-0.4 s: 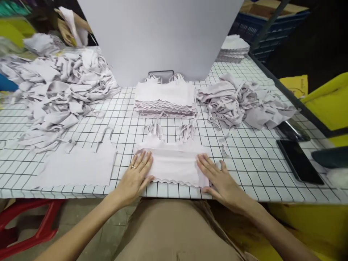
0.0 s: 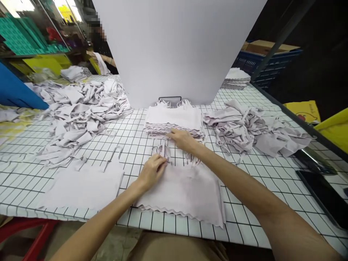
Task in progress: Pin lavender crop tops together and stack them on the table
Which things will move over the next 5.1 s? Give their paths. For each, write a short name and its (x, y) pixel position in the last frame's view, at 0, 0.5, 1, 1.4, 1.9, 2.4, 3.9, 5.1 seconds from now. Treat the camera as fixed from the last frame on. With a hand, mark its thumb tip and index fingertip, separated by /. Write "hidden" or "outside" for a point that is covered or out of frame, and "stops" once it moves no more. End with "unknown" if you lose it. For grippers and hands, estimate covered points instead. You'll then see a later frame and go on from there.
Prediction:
lavender crop top with scalloped hem: (182, 191) (179, 190) (181, 195) (182, 195) (178, 194) (180, 194) (172, 188) (176, 188)
left hand: (165, 162)/(169, 161) (169, 141)/(167, 144) (168, 144)/(169, 148) (168, 144)/(166, 143) (160, 149)/(160, 149) (161, 173)/(159, 167) (161, 173)/(160, 176) (160, 174)/(157, 176)
right hand: (175, 137)/(168, 138) (167, 137)/(164, 138) (163, 137)/(161, 141) (163, 130)/(162, 134) (166, 142)/(156, 141) (166, 161)/(165, 164) (160, 170)/(160, 173) (158, 151)/(164, 155)

